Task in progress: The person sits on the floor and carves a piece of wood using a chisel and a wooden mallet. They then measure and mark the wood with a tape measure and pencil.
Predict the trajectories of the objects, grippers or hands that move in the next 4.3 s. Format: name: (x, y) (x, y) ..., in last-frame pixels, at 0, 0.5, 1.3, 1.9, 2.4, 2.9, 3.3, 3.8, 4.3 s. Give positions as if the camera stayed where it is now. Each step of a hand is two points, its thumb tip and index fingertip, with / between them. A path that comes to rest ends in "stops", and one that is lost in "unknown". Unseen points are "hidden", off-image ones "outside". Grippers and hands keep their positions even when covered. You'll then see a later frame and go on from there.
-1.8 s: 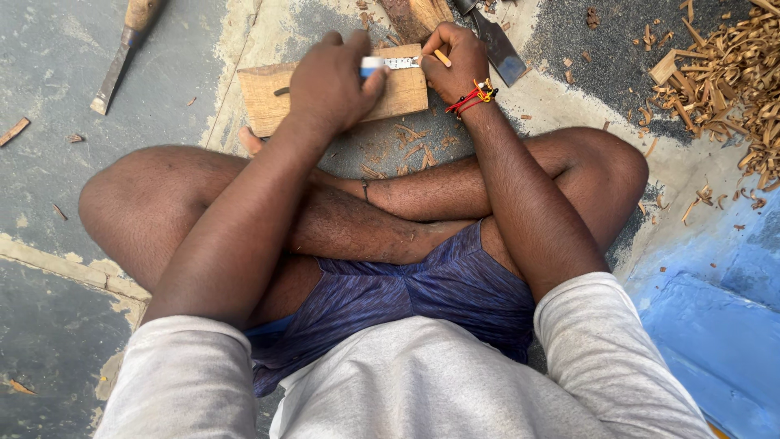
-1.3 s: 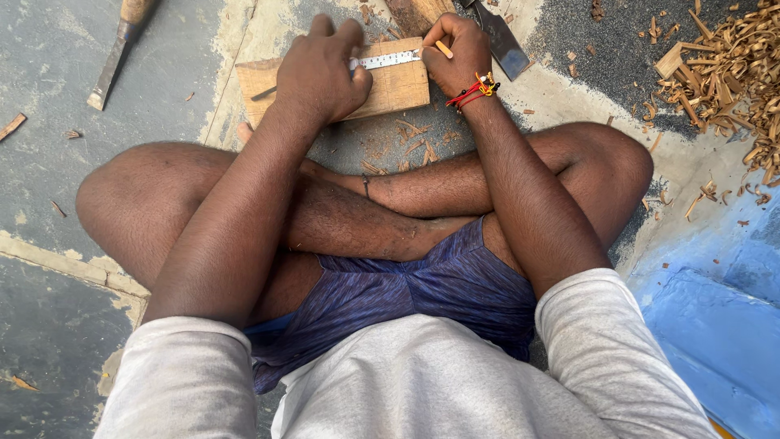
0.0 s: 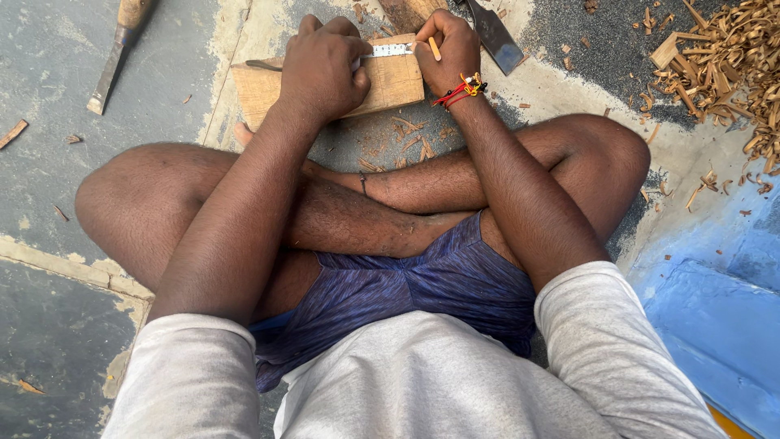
yellow-orange pencil: (434, 48) (435, 48) (444, 36) (447, 29) (445, 32) (441, 40) (464, 32) hidden hidden
right hand: (424, 42)/(425, 42) (421, 45)/(424, 46) (418, 37)/(423, 32) (421, 39)/(428, 36) (422, 43)/(428, 39) (419, 43)/(424, 42) (444, 9)/(427, 20) (468, 17)/(468, 15) (459, 24)/(468, 16)

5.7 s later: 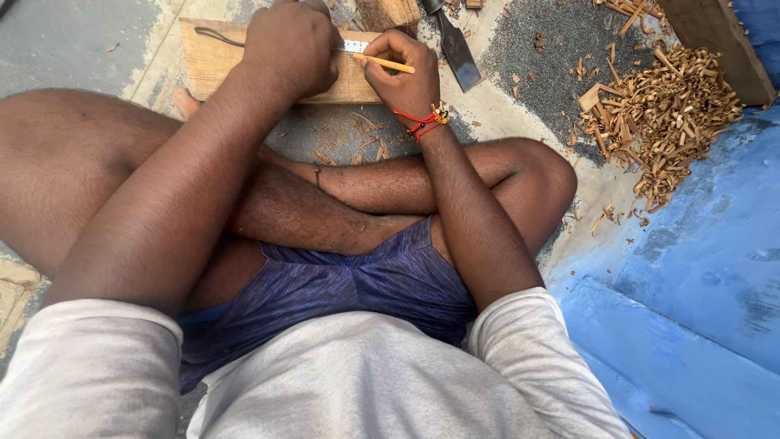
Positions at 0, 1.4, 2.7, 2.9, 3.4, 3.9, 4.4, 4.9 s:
yellow-orange pencil: (385, 62) (423, 44) (430, 41) (428, 44) (425, 46) (439, 44) (424, 47) (413, 52)
left hand: (330, 59)/(328, 51) (341, 55)/(345, 41) (337, 54)/(339, 44) stops
right hand: (367, 58)/(370, 56) (406, 36)/(411, 27) (408, 35)/(412, 26) (407, 35)/(411, 28) (405, 35)/(409, 27) (430, 24)/(416, 15) (404, 36)/(408, 32) (404, 40)/(406, 40)

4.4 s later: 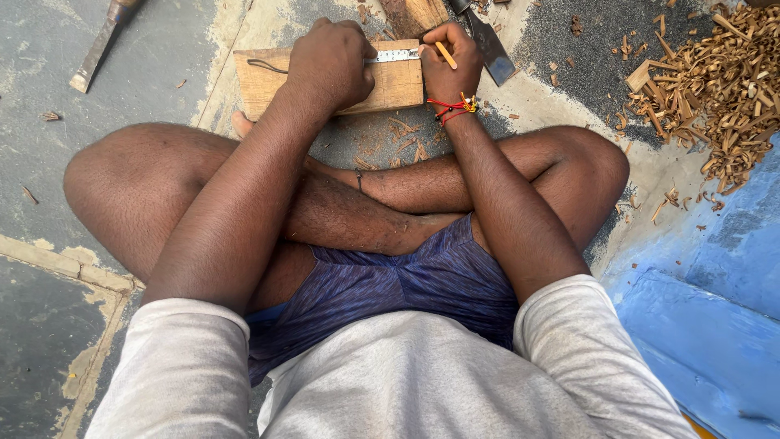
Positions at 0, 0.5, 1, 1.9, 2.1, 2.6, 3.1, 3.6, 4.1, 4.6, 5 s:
small tape measure with white blade: (380, 56) (381, 57) (381, 56) (382, 57) (382, 57) (382, 56) (382, 57) (377, 40) (379, 57) (387, 81) (388, 78)
yellow-orange pencil: (445, 54) (435, 59) (448, 53) (425, 59) (422, 60) (423, 60) (454, 54) (472, 45) (470, 42) (459, 58) (448, 66)
left hand: (365, 70)/(365, 61) (363, 71)/(361, 62) (365, 70)/(360, 63) (367, 74)/(364, 61) (368, 74)/(365, 61) (369, 74)/(365, 60) (366, 72)/(362, 61) (361, 54)/(363, 43) (364, 69)/(365, 60) (373, 95)/(372, 83) (373, 94)/(370, 83)
right hand: (425, 45)/(429, 41) (425, 49)/(428, 49) (436, 30)/(431, 29) (402, 58)/(409, 60) (400, 59)/(407, 61) (400, 60)/(407, 61) (436, 56)/(438, 58) (454, 37)/(454, 39) (456, 29)/(450, 27) (437, 57)/(436, 53) (429, 68)/(431, 65)

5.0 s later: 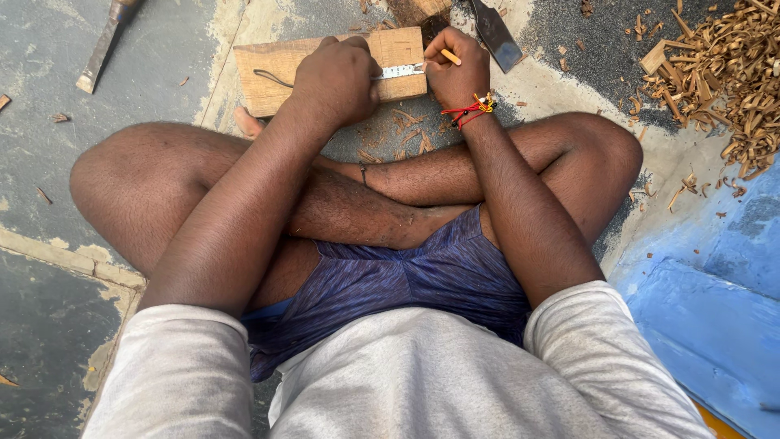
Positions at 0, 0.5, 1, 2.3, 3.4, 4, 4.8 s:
yellow-orange pencil: (450, 56) (447, 57) (445, 59) (457, 49) (434, 74) (424, 79) (444, 68)
right hand: (430, 60)/(432, 56) (435, 58)/(431, 56) (434, 61)/(431, 57) (442, 46)/(437, 42) (412, 79)/(416, 76) (404, 84)/(408, 80) (427, 76)/(427, 75)

